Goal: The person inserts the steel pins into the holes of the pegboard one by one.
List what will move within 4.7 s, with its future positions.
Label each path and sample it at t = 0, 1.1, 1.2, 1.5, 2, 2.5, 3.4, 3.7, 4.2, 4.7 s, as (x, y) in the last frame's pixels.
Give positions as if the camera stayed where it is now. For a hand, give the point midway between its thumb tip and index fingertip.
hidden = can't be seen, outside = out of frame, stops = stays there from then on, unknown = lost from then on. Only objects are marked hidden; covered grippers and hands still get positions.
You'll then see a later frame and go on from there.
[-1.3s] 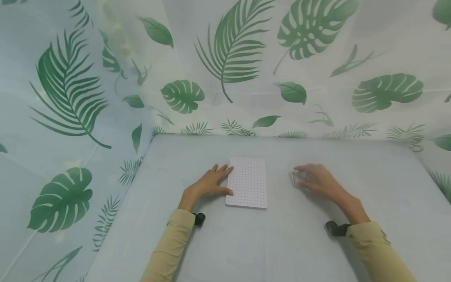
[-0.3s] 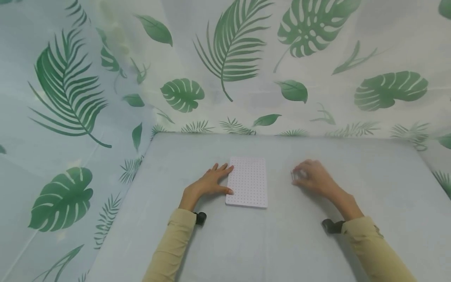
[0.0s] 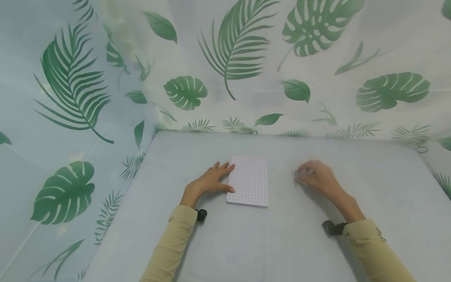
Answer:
steel pin: (297, 174) (287, 171) (284, 171) (278, 168) (267, 165) (259, 162) (254, 161) stops
right hand: (305, 174) (294, 169) (292, 168) (286, 165) (276, 161) (267, 158) (262, 157) (262, 159) (268, 162) (282, 168)

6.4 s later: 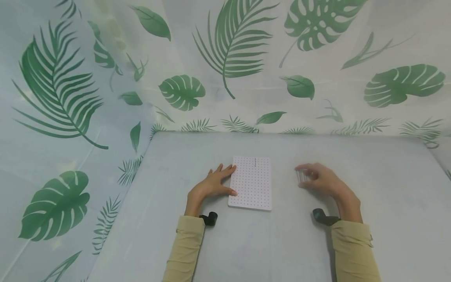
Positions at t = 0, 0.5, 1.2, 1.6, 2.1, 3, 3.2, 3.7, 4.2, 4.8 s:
steel pin: hidden (300, 172) (301, 169) (297, 168) (291, 166) (278, 164) (273, 163) (265, 162) (262, 161) (260, 161)
right hand: (304, 176) (307, 174) (309, 167) (305, 167) (300, 164) (287, 161) (283, 160) (274, 159) (271, 159) (269, 160)

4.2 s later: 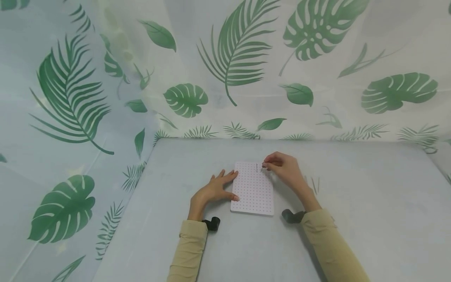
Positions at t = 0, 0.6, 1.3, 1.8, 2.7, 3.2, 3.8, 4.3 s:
right hand: (272, 164) (270, 165) (271, 165) (280, 166) (300, 174) (308, 179) stops

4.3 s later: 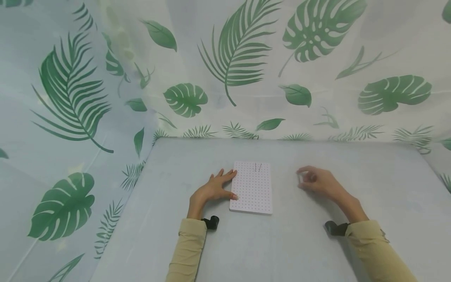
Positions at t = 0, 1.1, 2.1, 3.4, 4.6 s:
steel pin: (300, 178) (292, 171) (269, 169) (258, 169) (259, 170)
right hand: (305, 178) (299, 171) (277, 168) (267, 168) (269, 169)

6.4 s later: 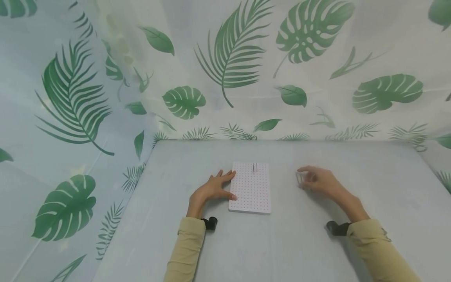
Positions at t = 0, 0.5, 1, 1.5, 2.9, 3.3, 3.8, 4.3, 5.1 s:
steel pin: (302, 178) (301, 177) (303, 175) (302, 172) (286, 170) (280, 169) (273, 168) (267, 167) (260, 167)
right hand: (306, 178) (303, 178) (310, 174) (310, 173) (294, 169) (288, 167) (281, 165) (275, 164) (268, 165)

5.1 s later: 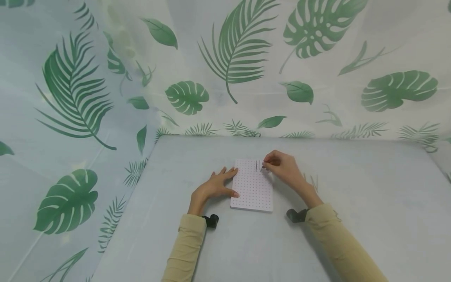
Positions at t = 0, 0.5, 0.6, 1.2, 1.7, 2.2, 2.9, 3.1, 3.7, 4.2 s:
right hand: (272, 163) (270, 165) (270, 166) (279, 167) (294, 170) (307, 173) (310, 178) (310, 178) (311, 178) (316, 175)

